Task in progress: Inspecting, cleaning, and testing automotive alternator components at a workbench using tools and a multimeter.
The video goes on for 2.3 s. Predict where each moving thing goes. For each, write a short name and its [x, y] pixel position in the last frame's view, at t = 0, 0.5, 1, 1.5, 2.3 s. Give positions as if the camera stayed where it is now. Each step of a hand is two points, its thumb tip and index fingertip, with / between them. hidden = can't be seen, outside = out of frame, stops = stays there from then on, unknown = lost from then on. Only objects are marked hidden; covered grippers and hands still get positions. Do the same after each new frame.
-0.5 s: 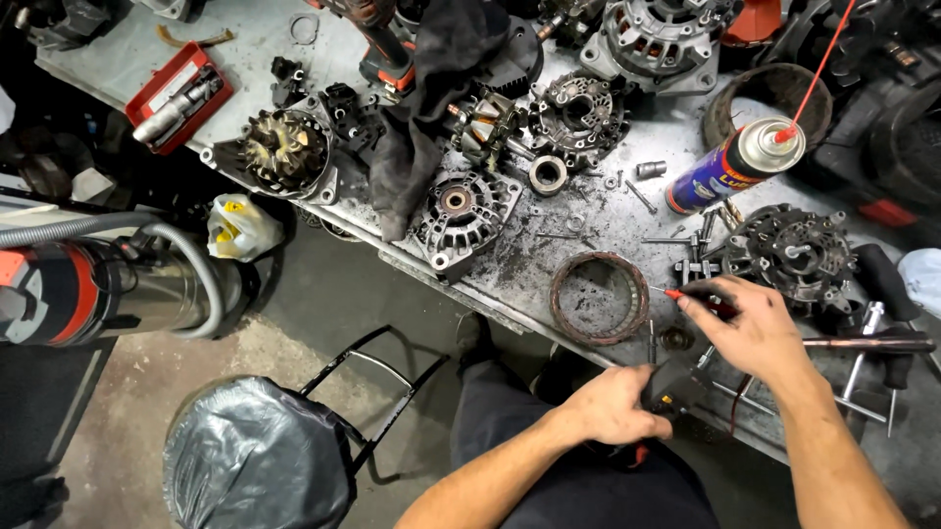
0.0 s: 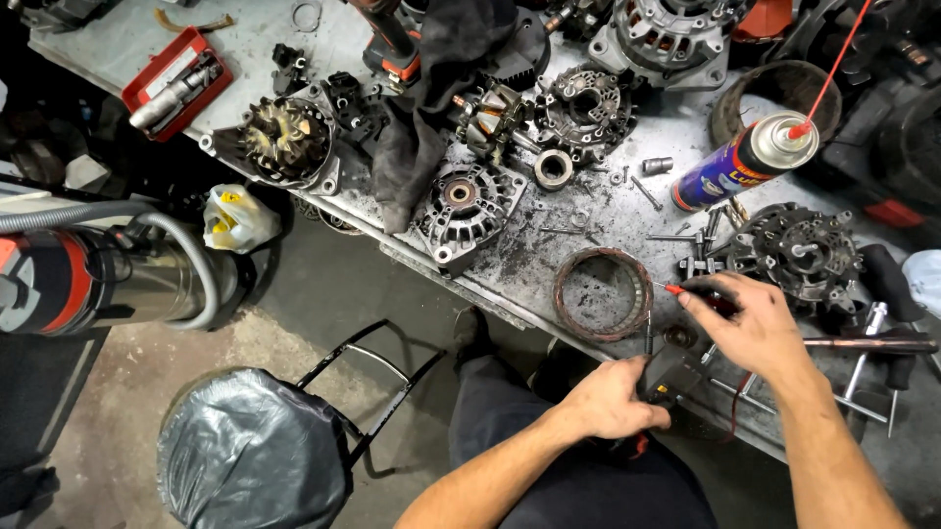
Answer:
red-tipped test probe: [697, 295] [726, 265] [701, 242] [632, 260] [711, 259]
right hand: [689, 306]/[692, 285] [712, 277]/[723, 255] [684, 248]/[690, 229] [627, 258]/[628, 248] [701, 264]/[702, 253]

